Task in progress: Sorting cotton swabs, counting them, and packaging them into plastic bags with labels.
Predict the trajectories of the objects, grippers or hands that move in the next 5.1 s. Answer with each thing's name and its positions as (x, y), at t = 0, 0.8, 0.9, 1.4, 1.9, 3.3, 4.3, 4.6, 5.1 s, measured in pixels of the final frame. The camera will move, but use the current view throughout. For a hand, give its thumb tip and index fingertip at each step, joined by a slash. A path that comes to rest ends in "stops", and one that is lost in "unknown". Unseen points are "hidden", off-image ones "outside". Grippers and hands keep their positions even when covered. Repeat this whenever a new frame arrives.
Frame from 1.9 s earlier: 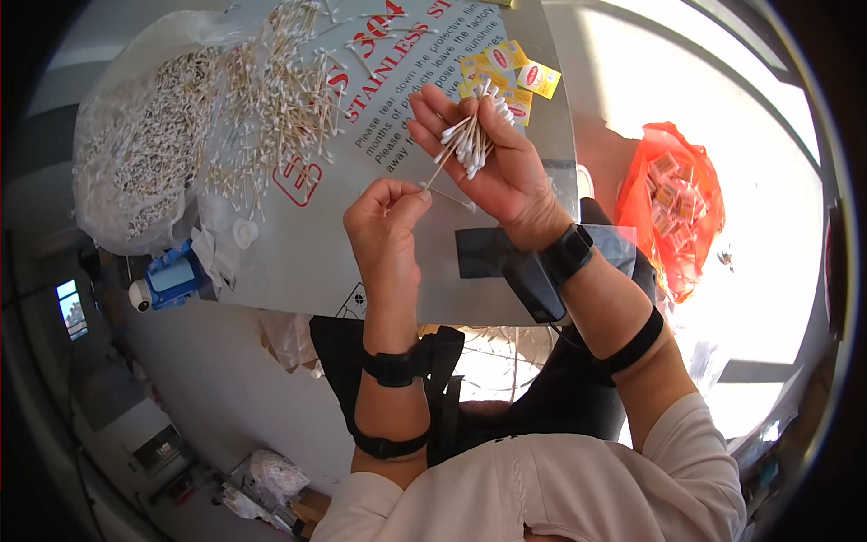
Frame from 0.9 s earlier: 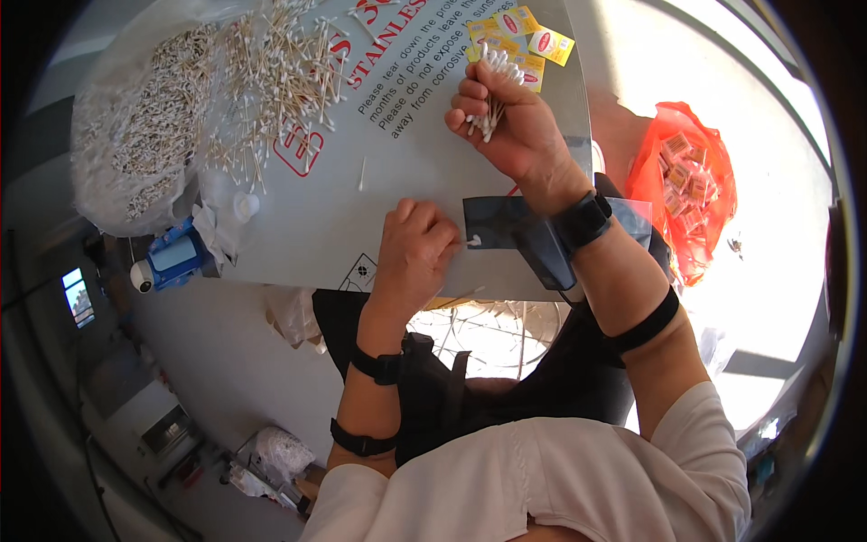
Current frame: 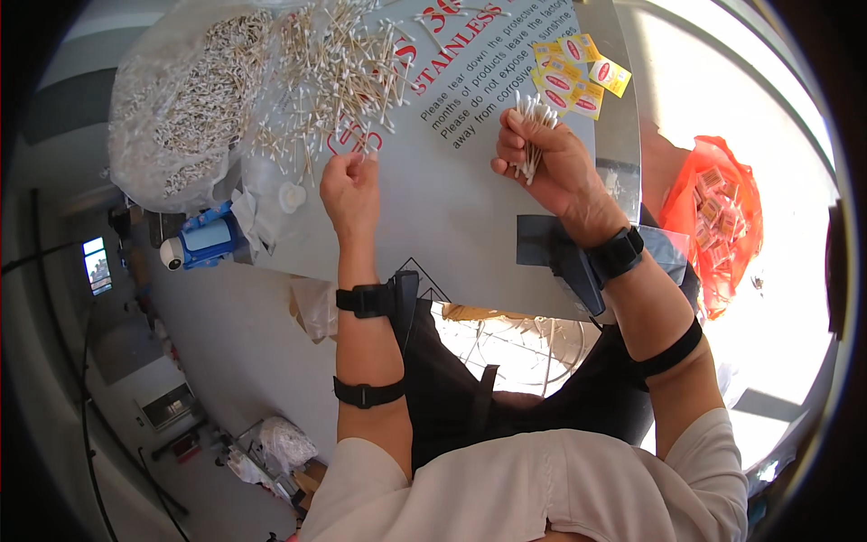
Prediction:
bundle of cotton swabs: (531, 135) (530, 135) (527, 132) (518, 140) (506, 137) (519, 144) (499, 166) (493, 174) (496, 162)
left hand: (382, 161)/(372, 167) (468, 137)/(460, 135) (414, 102)/(401, 104) (422, 127)/(416, 139) (488, 162)/(489, 156) (492, 190)/(468, 99) (517, 183)/(514, 146) (523, 182)/(513, 153) (505, 170)/(495, 156)
right hand: (518, 114)/(506, 122) (505, 122)/(501, 136) (510, 114)/(503, 123) (499, 121)/(489, 130) (479, 140)/(478, 140) (484, 152)/(485, 127) (472, 184)/(465, 157) (471, 196)/(463, 167) (476, 202)/(468, 141)

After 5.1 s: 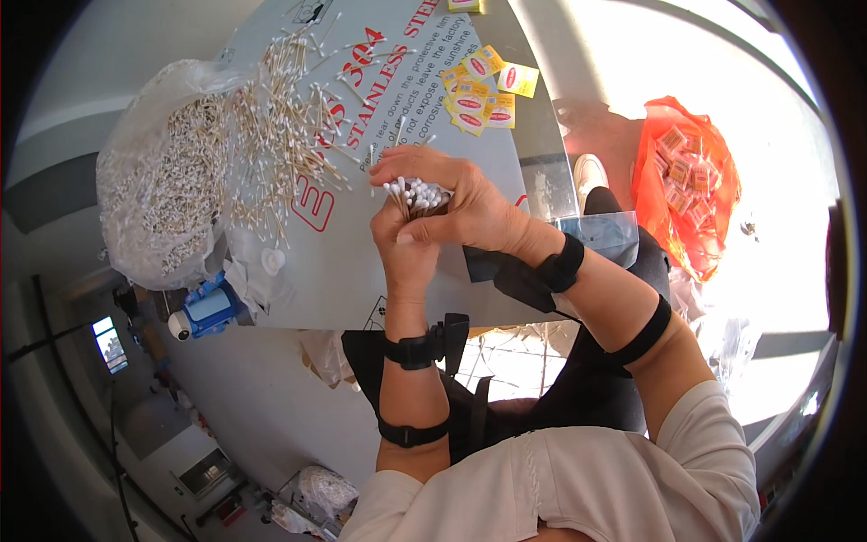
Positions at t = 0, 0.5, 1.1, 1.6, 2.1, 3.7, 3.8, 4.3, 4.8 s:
bundle of cotton swabs: (420, 198) (425, 205) (457, 189) (455, 181) (460, 182) (479, 134) (473, 140) (450, 150) (463, 160)
left hand: (434, 202)/(423, 191) (427, 218)/(411, 183) (436, 237)/(430, 151) (441, 230)/(428, 150) (439, 220)/(421, 213) (409, 153)/(400, 151) (416, 161)/(407, 157) (432, 194)/(424, 187) (446, 291)/(443, 279)
right hand: (406, 240)/(385, 189) (431, 188)/(430, 176) (421, 190)/(417, 173) (419, 191)/(423, 173) (422, 196)/(433, 181) (449, 150)/(470, 135) (450, 149)/(468, 135) (443, 154)/(446, 139) (453, 159)/(458, 148)

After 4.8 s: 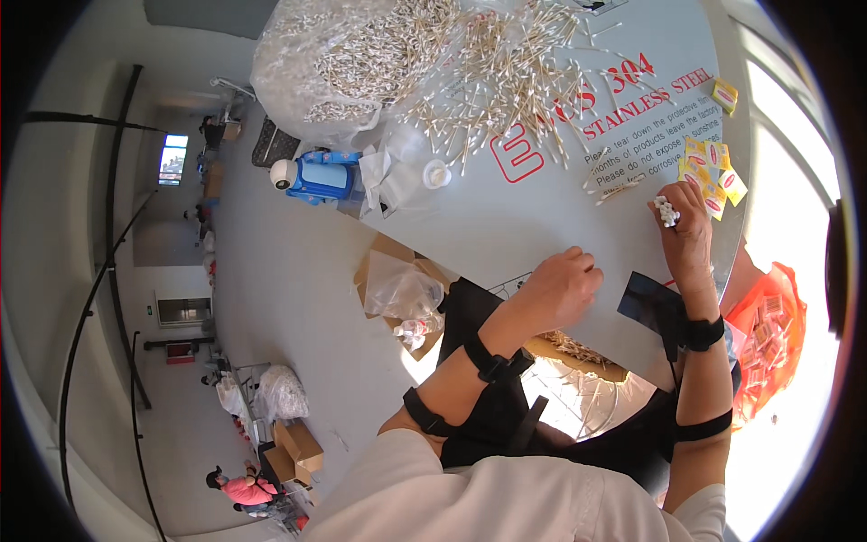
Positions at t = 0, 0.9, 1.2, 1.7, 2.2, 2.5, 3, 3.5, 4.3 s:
bundle of cotton swabs: (667, 213) (695, 208) (699, 209) (682, 210) (664, 211) (688, 211) (682, 218) (690, 212) (726, 211)
left hand: (580, 304)/(587, 292) (589, 194)/(584, 191) (599, 208)/(597, 200) (634, 215)/(631, 209) (615, 226)/(654, 191) (583, 192)/(584, 166) (586, 182)/(576, 180) (631, 212)/(626, 213) (603, 205)/(603, 201)
right hand: (659, 206)/(670, 201) (669, 193)/(666, 206) (675, 189)/(671, 201) (647, 204)/(648, 200) (637, 210)/(644, 201) (659, 195)/(659, 194) (670, 186)/(662, 194) (657, 203)/(661, 193) (717, 186)/(709, 185)

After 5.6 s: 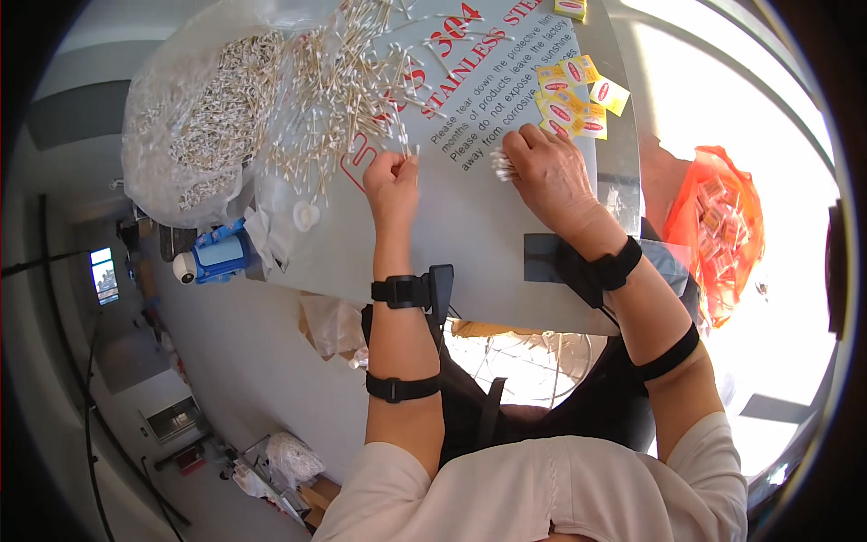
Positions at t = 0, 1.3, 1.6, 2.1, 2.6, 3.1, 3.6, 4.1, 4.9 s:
bundle of cotton swabs: (512, 164) (527, 147) (527, 147) (527, 147) (527, 147) (523, 144) (512, 168) (505, 177) (520, 184)
small bunch of cotton swabs: hidden hidden hidden hidden hidden hidden hidden (388, 105) (474, 144)
few cotton swabs: (408, 146) (484, 183) (504, 180) (518, 200) (507, 208) (518, 205) (518, 205) hidden hidden
left hand: (412, 159)/(407, 167) (481, 193)/(476, 193) (486, 198)/(490, 202) (483, 183)/(487, 190) (472, 168)/(470, 157) (444, 150)/(436, 147) (444, 127)/(444, 113) (392, 110)/(392, 100) (464, 148)/(467, 139)
right hand: (517, 159)/(518, 151) (487, 194)/(483, 182) (491, 168)/(498, 181) (510, 180)/(514, 186) (522, 204)/(529, 197) (529, 152)/(538, 128) (515, 185)/(527, 164) (511, 192)/(523, 174) (511, 157)/(508, 131)

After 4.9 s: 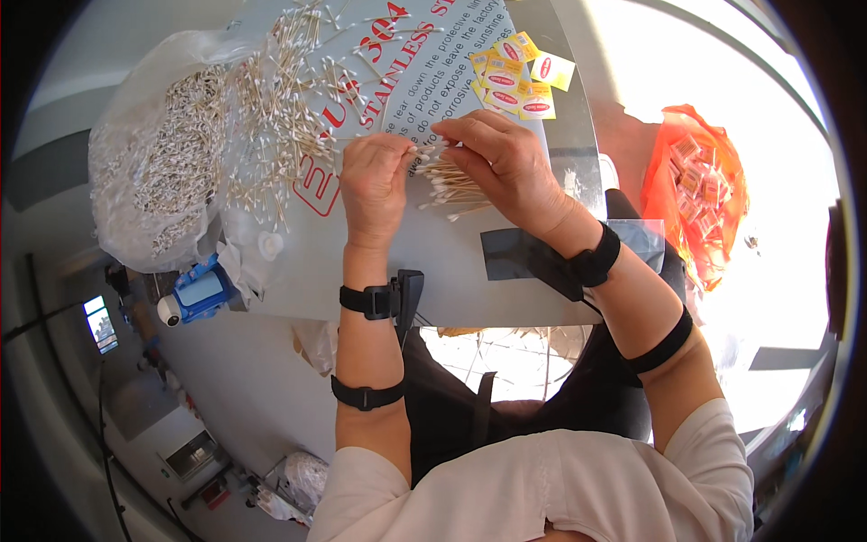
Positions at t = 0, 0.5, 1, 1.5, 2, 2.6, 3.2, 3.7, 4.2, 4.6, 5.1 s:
small bunch of cotton swabs: (417, 148) (430, 147) (346, 147) (401, 152) (414, 148) (408, 145) (390, 135) (388, 128) (442, 138) (440, 148) (440, 148)
cotton swab: hidden hidden hidden hidden hidden hidden (446, 125) (433, 147) (496, 102) (494, 117) (491, 123)
left hand: (408, 153)/(408, 144) (424, 157)/(429, 140) (323, 134)/(334, 123) (360, 138)/(372, 127) (387, 134)/(402, 124) (383, 139)/(399, 123) (358, 132)/(374, 115) (360, 106)/(371, 98) (441, 124)/(451, 111) (340, 168)/(339, 149) (369, 199)/(367, 178)
right hand: (452, 157)/(444, 131) (449, 153)/(441, 140) (453, 142)/(447, 136) (437, 164)/(445, 156) (450, 159)/(441, 141) (465, 134)/(478, 142) (487, 108)/(492, 112) (484, 112)/(485, 119) (532, 85)/(517, 83) (524, 93)/(510, 90) (520, 95)/(509, 94)

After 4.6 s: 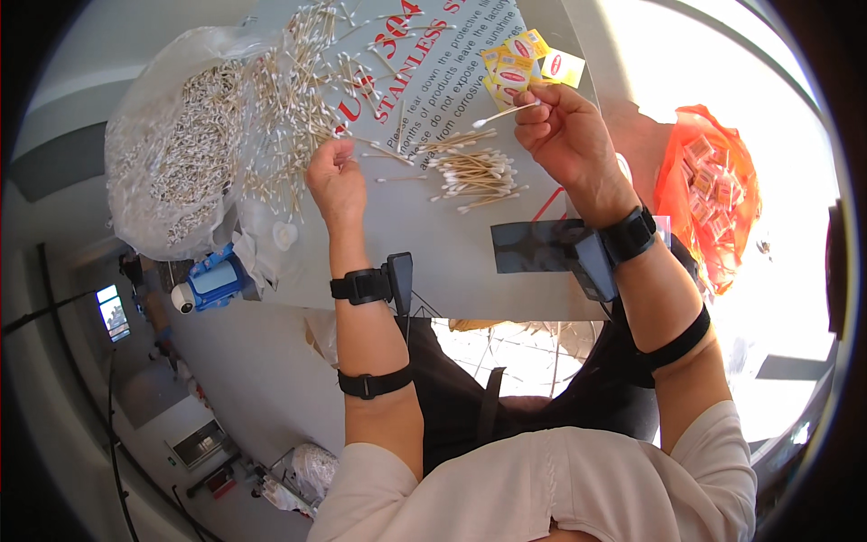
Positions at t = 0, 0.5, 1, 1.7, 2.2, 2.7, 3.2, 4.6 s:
cotton swab: (507, 112) (504, 118) (504, 119) (509, 111) (466, 158) (445, 197) (447, 195) (491, 122)
few cotton swabs: (400, 178) (400, 178) (400, 166) (414, 126) (445, 132) (463, 149) (459, 153) (412, 126)
left hand: (357, 160)/(356, 141) (385, 190)/(383, 170) (391, 179)/(388, 176) (413, 131)/(409, 129) (435, 141)/(436, 129) (446, 142)/(445, 135) (447, 143)/(446, 137) (411, 122)/(418, 122)
right hand: (536, 89)/(523, 86) (532, 91)/(522, 90) (531, 91)/(521, 89) (542, 85)/(523, 83) (500, 108)/(480, 97) (483, 157)/(462, 136) (478, 154)/(461, 144) (520, 92)/(510, 97)

